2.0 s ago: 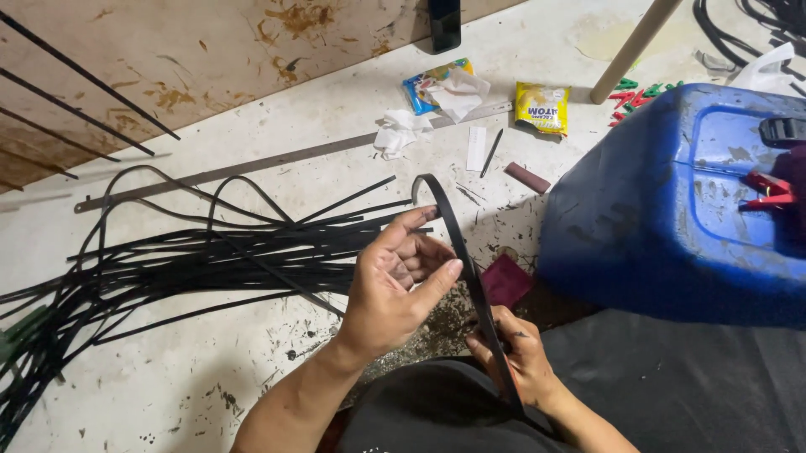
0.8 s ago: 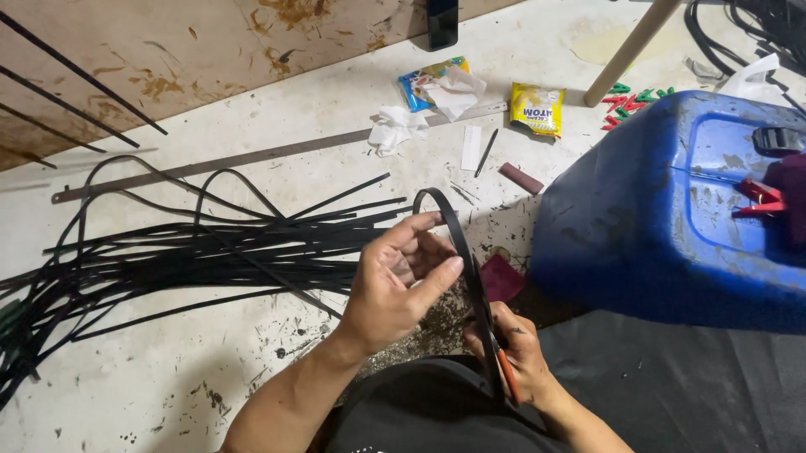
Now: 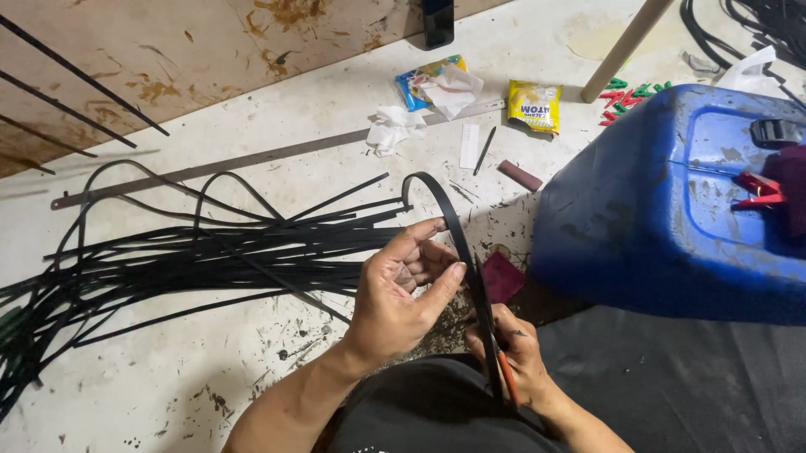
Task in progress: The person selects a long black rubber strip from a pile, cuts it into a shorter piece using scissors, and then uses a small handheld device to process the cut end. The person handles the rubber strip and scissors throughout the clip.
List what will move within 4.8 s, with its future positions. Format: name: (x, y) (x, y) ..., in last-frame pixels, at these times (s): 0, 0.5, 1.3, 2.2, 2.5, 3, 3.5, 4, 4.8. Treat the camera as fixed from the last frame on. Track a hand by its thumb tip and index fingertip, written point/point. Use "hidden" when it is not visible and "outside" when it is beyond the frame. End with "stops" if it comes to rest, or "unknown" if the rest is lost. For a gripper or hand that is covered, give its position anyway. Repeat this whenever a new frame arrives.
black rubber strip: (466, 259) (469, 261) (467, 259) (469, 266) (460, 248) (460, 253) (464, 259) (455, 241) (456, 247)
left hand: (462, 273)/(450, 225) (468, 285)/(458, 234) (461, 269)/(447, 213) (467, 284)/(454, 235) (453, 251)/(442, 200) (455, 268)/(444, 218) (465, 283)/(454, 234) (449, 254)/(438, 199) (459, 278)/(447, 230)

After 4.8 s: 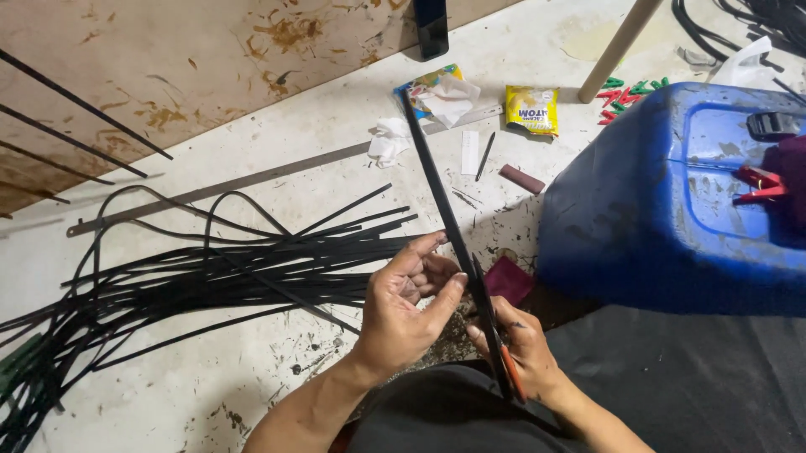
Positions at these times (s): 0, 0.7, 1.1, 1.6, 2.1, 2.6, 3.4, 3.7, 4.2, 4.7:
black rubber strip: (461, 255) (461, 255) (463, 259) (467, 260) (460, 252) (465, 261) (468, 264) (467, 264) (467, 270) (474, 280)
left hand: (465, 285)/(451, 238) (460, 273)/(448, 225) (464, 282)/(449, 233) (472, 290)/(459, 241) (456, 263)/(443, 212) (463, 279)/(449, 229) (468, 283)/(457, 231) (460, 263)/(448, 217) (461, 270)/(446, 223) (469, 282)/(456, 235)

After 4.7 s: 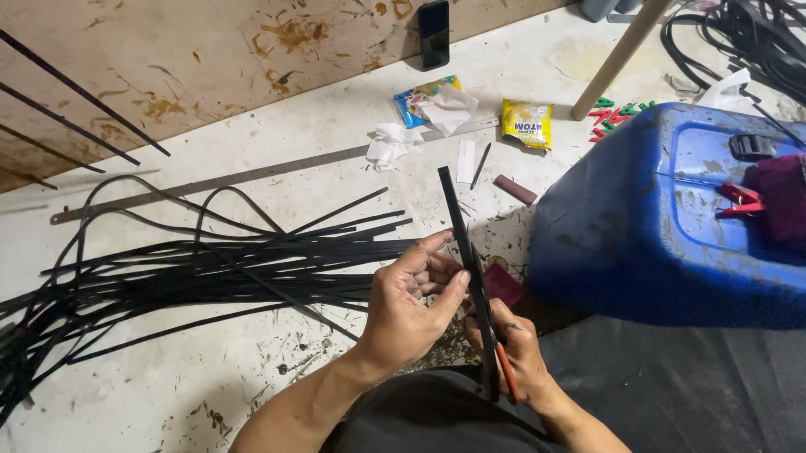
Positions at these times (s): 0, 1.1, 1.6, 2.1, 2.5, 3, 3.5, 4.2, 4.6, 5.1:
black rubber strip: (474, 281) (476, 288) (479, 295) (480, 304) (480, 305) (481, 309) (463, 298) (449, 281) (453, 267) (458, 282)
orange-handled scissors: (492, 327) (490, 326) (492, 326) (492, 327) (490, 324) (491, 321) (455, 239) (429, 228) (439, 234) (439, 234)
left hand: (469, 282)/(457, 236) (462, 265)/(450, 220) (467, 272)/(456, 229) (465, 266)/(455, 216) (463, 265)/(452, 218) (468, 274)/(456, 225) (447, 259)/(455, 251) (421, 237)/(424, 231) (424, 241)/(429, 234) (443, 274)/(441, 263)
right hand: (471, 329)/(465, 323) (465, 324)/(467, 327) (468, 325)/(468, 329) (465, 326)/(469, 331) (466, 325)/(465, 324) (469, 320)/(466, 325) (451, 262)/(454, 244) (424, 237)/(421, 235) (460, 284)/(455, 283) (461, 293)/(459, 283)

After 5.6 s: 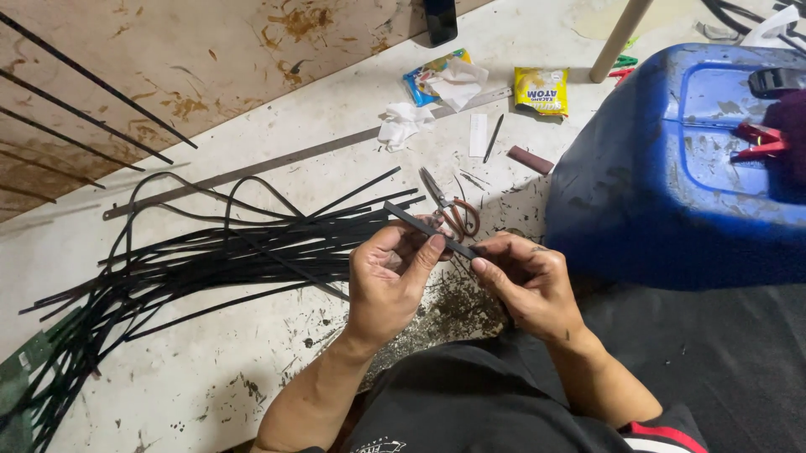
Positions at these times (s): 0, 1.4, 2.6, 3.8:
black rubber strip: (461, 249) (516, 260) (793, 269) outside
left hand: (440, 237)/(443, 228) (481, 239)/(487, 230) (726, 238)/(719, 234) (706, 98)/(710, 94)
right hand: (473, 262)/(471, 258) (540, 281)/(544, 278) outside outside

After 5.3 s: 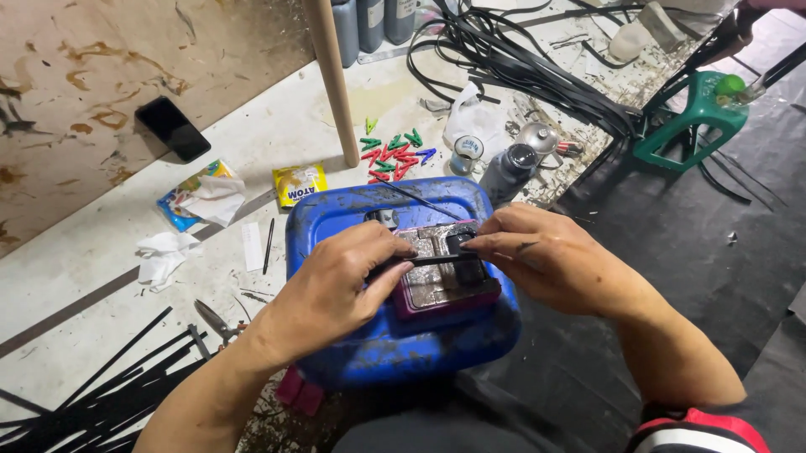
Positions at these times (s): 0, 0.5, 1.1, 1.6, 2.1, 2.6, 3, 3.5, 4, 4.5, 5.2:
black rubber strip: (440, 259) (426, 255) (425, 257) (443, 255) (465, 253) (476, 253) (467, 254) (461, 256) (458, 255) (459, 255) (469, 256)
left hand: (411, 269)/(411, 254) (393, 267)/(394, 255) (393, 269)/(392, 261) (416, 267)/(418, 260) (446, 264)/(441, 265) (443, 265)/(443, 265) (447, 262)/(448, 267) (444, 263)/(448, 264) (443, 262)/(447, 266) stops
right hand: (484, 258)/(464, 246) (463, 250)/(461, 245) (457, 250)/(460, 245) (487, 244)/(473, 252) (489, 249)/(477, 255) (513, 247)/(504, 255) (494, 250)/(482, 258) (487, 249)/(475, 259) (480, 249)/(470, 258) (481, 250)/(468, 258) (503, 252)/(493, 257)

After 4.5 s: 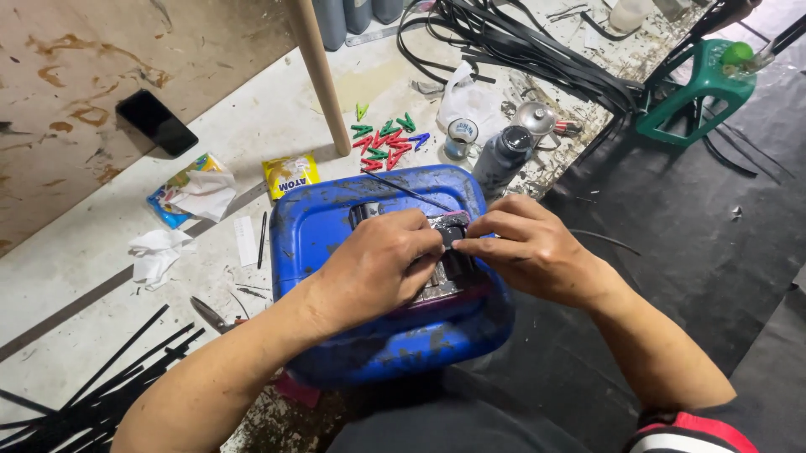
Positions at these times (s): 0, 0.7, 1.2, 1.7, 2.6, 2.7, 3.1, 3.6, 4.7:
right hand: (470, 242)/(458, 250) (494, 243)/(484, 248) (492, 243)/(485, 250) (487, 247)/(480, 252) (461, 249)/(464, 252) (470, 249)/(473, 252) (463, 245)/(465, 250) (465, 244)/(466, 250) (470, 247)/(476, 249)

